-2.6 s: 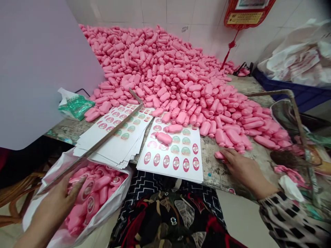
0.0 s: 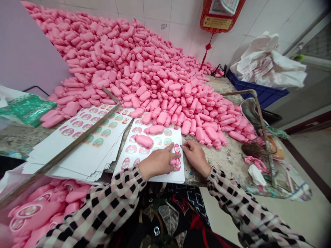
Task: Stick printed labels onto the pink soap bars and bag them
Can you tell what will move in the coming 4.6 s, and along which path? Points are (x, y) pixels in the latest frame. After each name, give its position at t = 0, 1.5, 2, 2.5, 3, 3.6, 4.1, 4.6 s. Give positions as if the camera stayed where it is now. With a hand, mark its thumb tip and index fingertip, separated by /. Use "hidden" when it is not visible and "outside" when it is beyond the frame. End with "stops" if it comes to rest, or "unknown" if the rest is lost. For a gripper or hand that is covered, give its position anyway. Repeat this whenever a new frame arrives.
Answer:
pink soap bar: (173, 163) (173, 163) (173, 163) (162, 153) (162, 154) (162, 155) (87, 173) hidden
oval pink printed label: (177, 148) (177, 149) (180, 144) (166, 152) (162, 155) (163, 161) (86, 171) hidden
left hand: (176, 170)/(180, 157) (173, 173)/(181, 159) (176, 172)/(182, 159) (157, 136)/(167, 145) (155, 136)/(169, 145) (168, 148)/(166, 149) (102, 167)/(97, 161) (61, 192)/(62, 183)
right hand: (183, 146)/(183, 148) (180, 148)/(184, 150) (184, 142)/(188, 145) (171, 151)/(176, 153) (167, 153)/(174, 157) (170, 157)/(173, 160) (177, 153)/(179, 153) (149, 147)/(146, 137)

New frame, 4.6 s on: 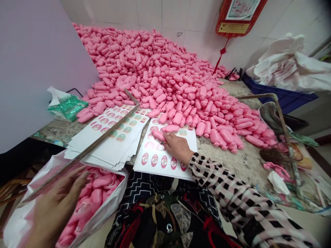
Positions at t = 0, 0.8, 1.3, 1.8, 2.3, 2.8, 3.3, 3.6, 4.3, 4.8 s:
pink soap bar: (159, 136) (171, 162) (190, 177) (189, 179) (189, 180) (189, 179) (189, 180) (189, 180) (179, 164) (179, 164)
oval pink printed label: (184, 165) (184, 165) (184, 165) (184, 165) (184, 165) (184, 165) (193, 163) (194, 163) (194, 159) (180, 165)
left hand: (100, 172)/(99, 166) (181, 162)/(177, 158) (187, 183)/(196, 171) (188, 186)/(197, 171) (189, 186)/(196, 173) (188, 186)/(197, 172) (188, 188)/(198, 174) (187, 186)/(199, 174) (177, 148)/(187, 155) (170, 147)/(186, 154)
right hand: (166, 144)/(163, 135) (199, 164)/(195, 161) (202, 159)/(202, 161) (201, 163)/(201, 165) (199, 157)/(199, 159) (200, 161)/(200, 163) (197, 162)/(200, 164) (197, 161)/(200, 165) (200, 159)/(203, 162) (185, 166)/(190, 169)

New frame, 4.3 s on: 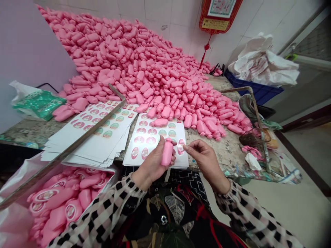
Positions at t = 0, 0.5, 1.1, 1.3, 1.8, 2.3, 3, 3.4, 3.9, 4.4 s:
pink soap bar: (160, 123) (160, 123) (160, 123) (160, 123) (160, 123) (156, 122) (163, 166) (169, 175) stops
oval pink printed label: (180, 147) (168, 153) (170, 156) (168, 156) hidden hidden hidden hidden hidden hidden
left hand: (164, 138)/(175, 144) (158, 138)/(173, 144) (164, 141)/(174, 149) (179, 157)/(172, 149) unknown
right hand: (186, 146)/(189, 150) (173, 154)/(177, 157) (174, 154)/(177, 158) (174, 158)/(174, 160) (174, 139)/(174, 136) (162, 128)/(159, 122) (185, 153)/(182, 153) (181, 151)/(181, 152) (180, 152)/(180, 152) (180, 155)/(181, 157)

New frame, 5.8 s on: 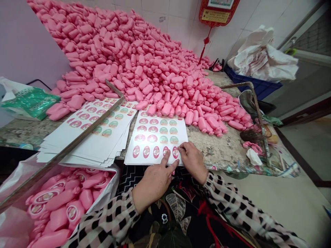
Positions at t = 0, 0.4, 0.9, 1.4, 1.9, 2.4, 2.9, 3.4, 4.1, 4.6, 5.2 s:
pink soap bar: (172, 173) (172, 173) (171, 172) (171, 172) (156, 165) (160, 159) (160, 160) (148, 152) (159, 158) (165, 164) (150, 165)
oval pink printed label: (175, 152) (175, 152) (175, 153) (183, 141) (175, 148) (163, 158) (163, 163) (150, 155) (160, 158) (165, 165) (151, 165)
left hand: (169, 176)/(178, 160) (169, 176)/(178, 161) (170, 177)/(178, 160) (169, 175)/(178, 160) (153, 147)/(165, 151) (152, 139)/(167, 145) (167, 148)/(167, 148) (156, 143)/(154, 139) (152, 142)/(167, 145) (157, 144)/(171, 150) (146, 148)/(159, 151)
right hand: (180, 148)/(180, 150) (182, 149)/(181, 151) (180, 150)/(180, 153) (185, 141)/(188, 145) (178, 147)/(181, 150) (166, 157)/(170, 158) (167, 159)/(170, 161) (168, 158)/(172, 153) (168, 165)/(170, 165) (170, 157)/(173, 155) (170, 152)/(168, 153)

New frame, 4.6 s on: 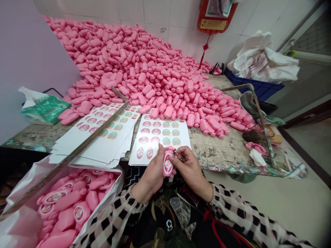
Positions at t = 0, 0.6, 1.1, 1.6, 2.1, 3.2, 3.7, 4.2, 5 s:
pink soap bar: (168, 163) (154, 163) (159, 164) (159, 165) (160, 167) (163, 168) (163, 172) (164, 174) (166, 175)
oval pink printed label: (168, 164) (154, 165) (159, 165) (159, 166) (160, 167) (162, 170) (163, 172) (164, 175) (167, 177)
left hand: (160, 144)/(173, 150) (150, 148)/(162, 151) (154, 148)/(166, 151) (156, 149)/(166, 154) (158, 150)/(167, 157) (161, 153)/(170, 160) (161, 156)/(170, 164) (163, 157)/(172, 165) (166, 160)/(170, 166)
right hand: (172, 156)/(176, 155) (172, 152)/(170, 153) (169, 156)/(167, 156) (168, 157)/(166, 158) (167, 159)/(166, 159) (175, 159)/(174, 159) (173, 164)/(171, 165) (177, 167)/(174, 168) (172, 167)/(173, 171)

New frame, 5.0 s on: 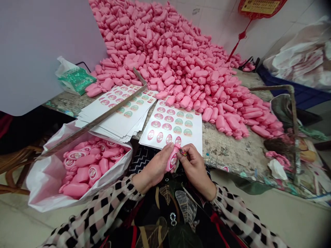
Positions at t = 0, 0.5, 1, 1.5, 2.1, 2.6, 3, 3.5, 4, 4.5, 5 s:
right hand: (180, 153)/(181, 157) (185, 160)/(179, 158) (183, 158)/(179, 156) (186, 161)/(181, 160) (177, 161)/(176, 154) (182, 155)/(181, 152) (177, 160)/(177, 156) (180, 159)/(180, 162) (180, 161)/(180, 162) (181, 159)/(181, 160) (183, 160)/(183, 162)

